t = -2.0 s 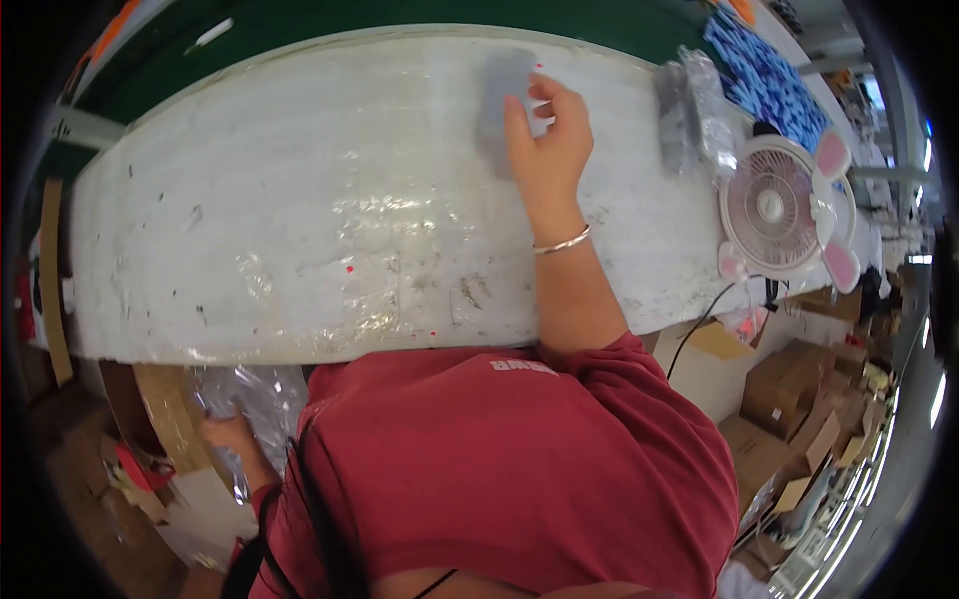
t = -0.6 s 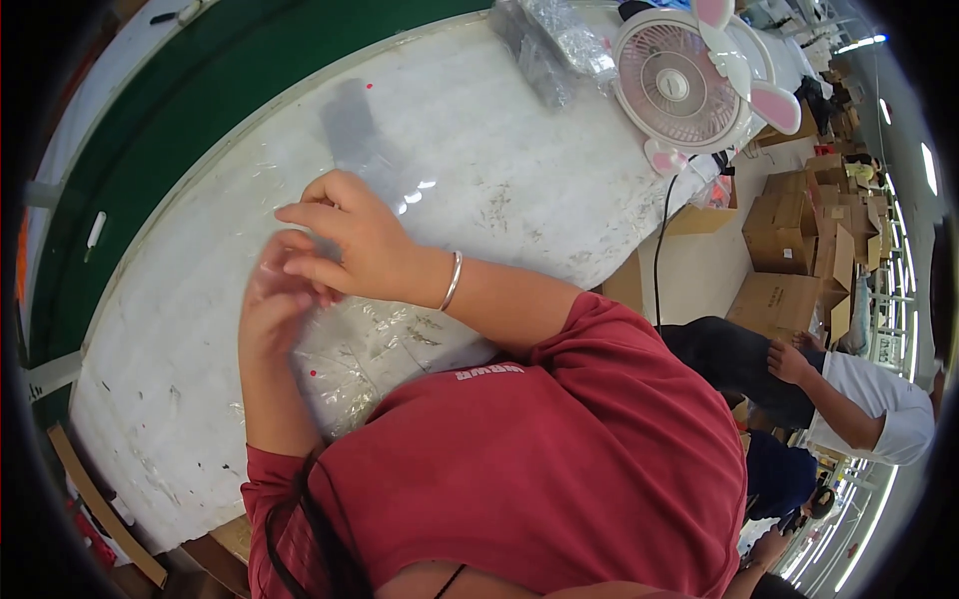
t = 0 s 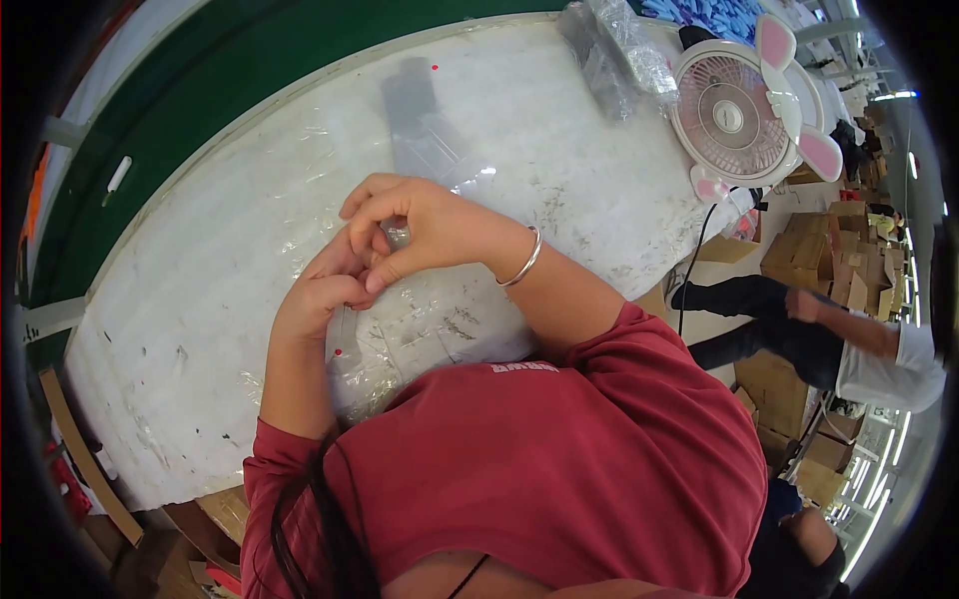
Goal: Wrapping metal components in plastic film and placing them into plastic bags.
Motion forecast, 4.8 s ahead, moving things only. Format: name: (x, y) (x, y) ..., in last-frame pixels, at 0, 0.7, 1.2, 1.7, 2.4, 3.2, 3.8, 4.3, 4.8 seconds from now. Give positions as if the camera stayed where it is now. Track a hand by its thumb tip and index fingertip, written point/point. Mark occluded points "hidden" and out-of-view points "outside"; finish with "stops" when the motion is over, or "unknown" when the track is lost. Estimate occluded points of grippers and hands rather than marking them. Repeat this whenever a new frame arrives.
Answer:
clear plastic folding box: (375, 262) (351, 273) (267, 242) (278, 257) (279, 264) (220, 292) (208, 305) stops
clear plastic folding box: hidden hidden hidden hidden hidden (341, 158) (278, 255) (294, 272) (298, 292)
left hand: (359, 294)/(385, 244) (365, 307)/(382, 272) (240, 240)/(237, 194) (267, 259)/(252, 213) (286, 264)/(265, 217) (207, 249)/(185, 225) (266, 286)/(278, 242) (290, 313)/(311, 270) (306, 321)/(312, 289)
right hand: (376, 281)/(368, 256) (369, 292)/(353, 272) (292, 310)/(286, 246) (278, 266)/(266, 224) (284, 244)/(270, 232) (364, 175)/(364, 138) (271, 261)/(257, 233) (299, 294)/(281, 265) (298, 319)/(271, 273)

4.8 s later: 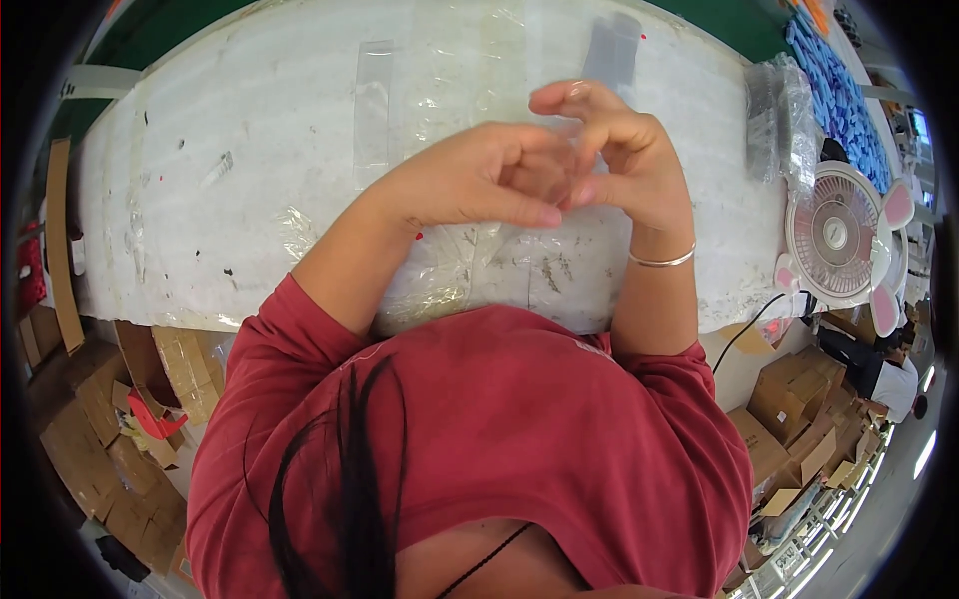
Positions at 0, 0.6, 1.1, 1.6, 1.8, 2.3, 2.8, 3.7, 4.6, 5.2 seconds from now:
clear plastic folding box: (554, 168) (524, 113) (542, 130) (535, 130) (526, 128) (423, 103) (367, 128) stops
clear plastic folding box: hidden hidden hidden hidden hidden (615, 91) (599, 130) (549, 172) (489, 119) (544, 128)
left hand: (546, 205)/(575, 176) (517, 132)/(493, 33) (538, 165)/(542, 77) (532, 176)/(543, 82) (533, 168)/(531, 70) (462, 65)/(441, 1) (508, 91)/(511, 51) (553, 216)/(571, 183) (509, 114)/(498, 57) (530, 140)/(523, 66)
right hand: (556, 198)/(565, 128) (528, 127)/(577, 52) (568, 111)/(564, 85) (561, 124)/(551, 98) (532, 141)/(526, 98) (624, 91)/(657, 83) (600, 94)/(617, 85) (536, 204)/(548, 178) (452, 207)/(475, 119) (588, 111)/(600, 66)

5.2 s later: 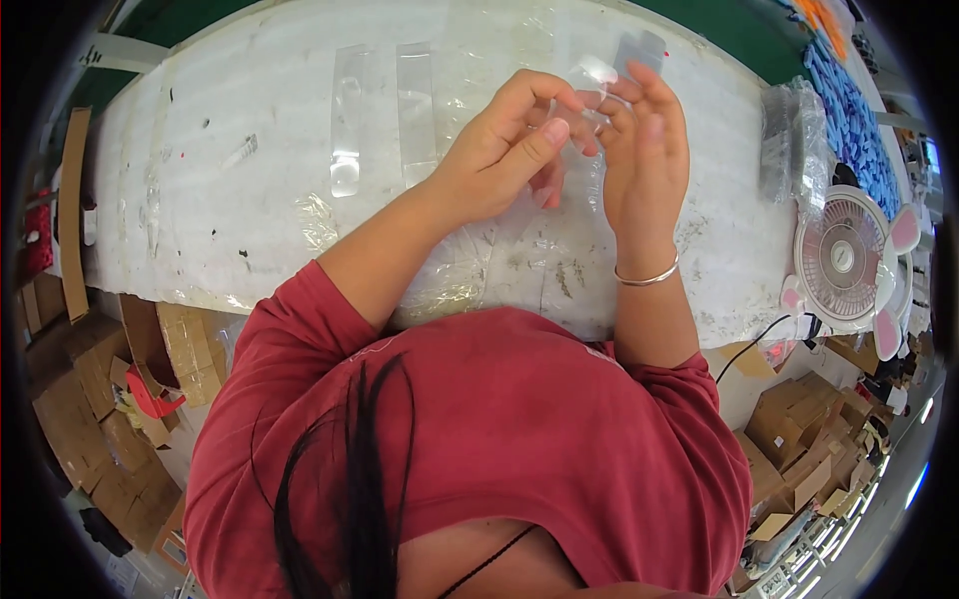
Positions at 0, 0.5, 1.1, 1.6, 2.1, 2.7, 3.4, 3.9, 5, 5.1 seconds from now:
clear plastic folding box: (577, 127) (573, 145) (546, 134) (458, 109) (419, 118) stops
clear plastic folding box: hidden hidden hidden (660, 109) (558, 133) (548, 167) (558, 180) (514, 113) (523, 137) (514, 141)
left hand: (565, 136)/(562, 70) (571, 157)/(573, 85) (558, 126)/(550, 71) (527, 87)/(509, 23) (541, 138)/(573, 113) (532, 204)/(569, 183) (547, 223)/(554, 187) (532, 104)/(529, 85) (521, 86)/(526, 65) (514, 80)/(516, 63)
right hand: (619, 113)/(630, 75) (604, 116)/(586, 104) (570, 128)/(559, 92) (656, 106)/(674, 101) (547, 128)/(577, 96) (547, 209)/(552, 173) (561, 231)/(556, 169) (491, 189)/(523, 102) (515, 154)/(548, 94) (511, 165)/(530, 101)

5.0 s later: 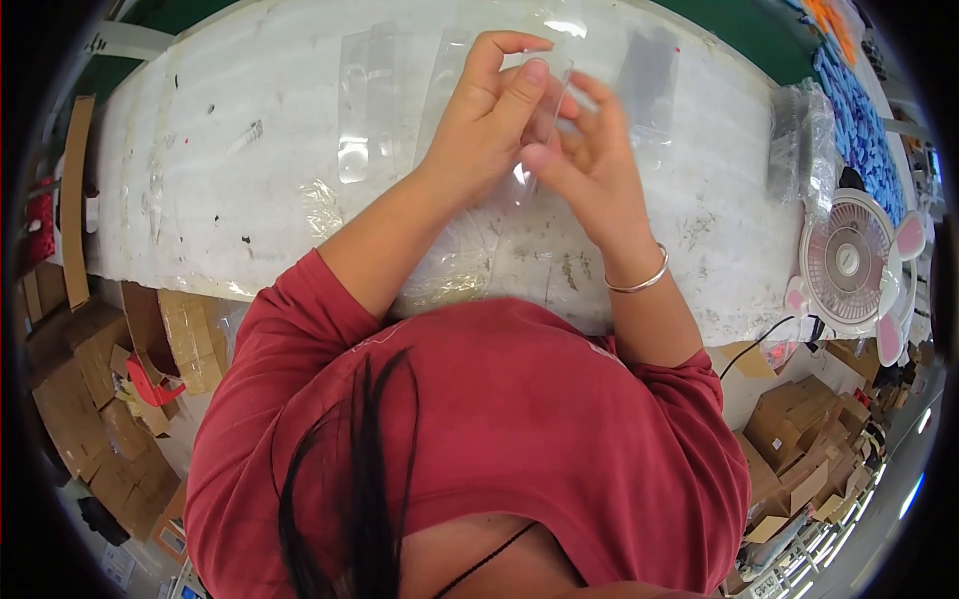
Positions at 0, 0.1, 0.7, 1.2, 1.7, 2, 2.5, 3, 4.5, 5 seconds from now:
clear plastic folding box: (539, 120) (531, 124) (524, 127) (567, 134) (580, 140) (577, 139) (482, 110) (410, 66) stops
clear plastic folding box: hidden hidden hidden hidden hidden hidden (659, 98) (582, 121) (535, 107) (602, 134)
left hand: (538, 68)/(543, 49) (531, 63)/(533, 47) (528, 80)/(517, 56) (570, 120)/(572, 93) (594, 138)/(584, 83) (596, 144)/(580, 79) (530, 99)/(506, 37) (563, 121)/(583, 97) (558, 97)/(495, 17) (598, 158)/(597, 85)
right hand: (530, 138)/(565, 79) (525, 148)/(546, 86) (514, 170)/(508, 106) (568, 134)/(587, 76) (606, 128)/(604, 100) (604, 133)/(599, 100) (662, 105)/(689, 91) (600, 109)/(627, 92) (504, 194)/(544, 80) (630, 120)/(632, 81)

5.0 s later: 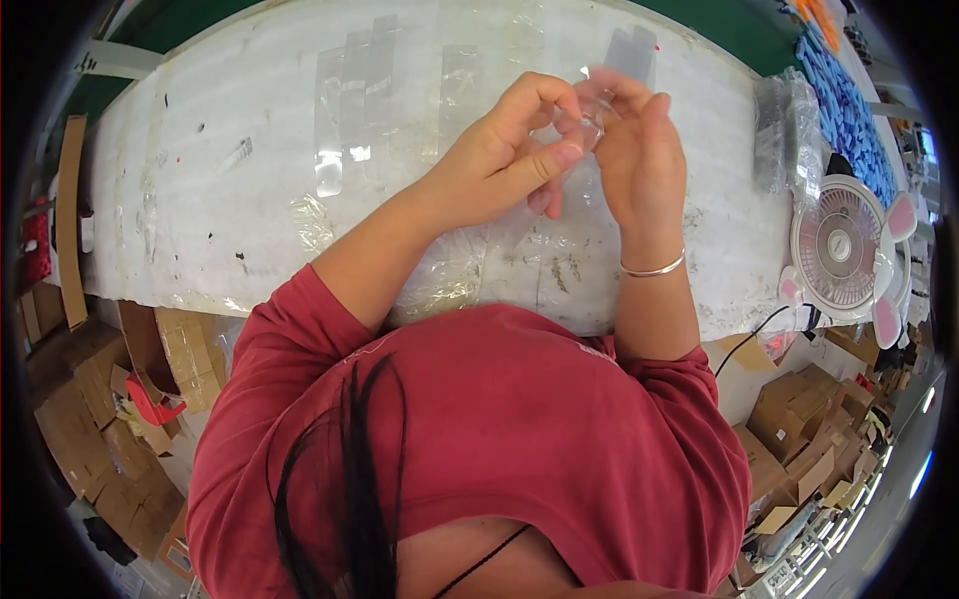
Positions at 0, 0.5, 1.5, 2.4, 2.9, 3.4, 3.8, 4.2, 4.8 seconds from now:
clear plastic folding box: (577, 135) (571, 144) (464, 112) (446, 116) stops
clear plastic folding box: hidden hidden (659, 99) (562, 164) (566, 192) (500, 114) (545, 115) (571, 141) (568, 140)
left hand: (572, 158)/(567, 87) (567, 167)/(560, 96) (491, 79)/(462, 16) (548, 198)/(584, 175) (552, 238)/(567, 213) (547, 120)/(528, 63) (555, 133)/(534, 49) (570, 166)/(578, 96) (568, 162)/(564, 82)
right hand: (602, 118)/(602, 79) (598, 139)/(597, 113) (652, 99)/(672, 90) (570, 205)/(574, 158) (572, 227)/(572, 187) (486, 212)/(494, 132) (554, 128)/(569, 73) (599, 110)/(594, 83) (582, 129)/(577, 111)

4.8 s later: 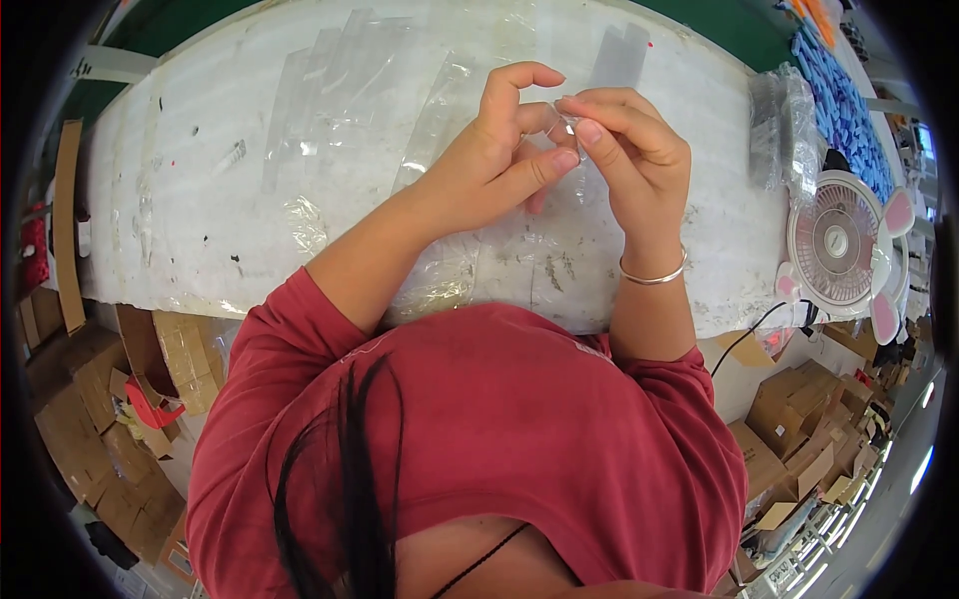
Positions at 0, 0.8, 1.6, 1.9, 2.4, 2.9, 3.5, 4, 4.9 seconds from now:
clear plastic folding box: (557, 142) (541, 141) (397, 121) stops
clear plastic folding box: hidden hidden (544, 110) (543, 142) (522, 197) (506, 107) (551, 134) (539, 138) (519, 145)
left hand: (559, 163)/(555, 81) (564, 143)/(549, 85) (516, 120)/(543, 77) (522, 172)/(562, 142) (537, 230)/(563, 204) (520, 118)/(516, 66) (544, 153)/(548, 83) (538, 160)/(537, 80) (526, 136)/(527, 74)
right hand: (573, 130)/(568, 111) (563, 127)/(556, 111) (524, 129)/(549, 101) (542, 134)/(569, 104) (539, 213)/(556, 189) (480, 210)/(492, 112) (576, 116)/(586, 76) (561, 125)/(551, 95) (545, 134)/(542, 104)

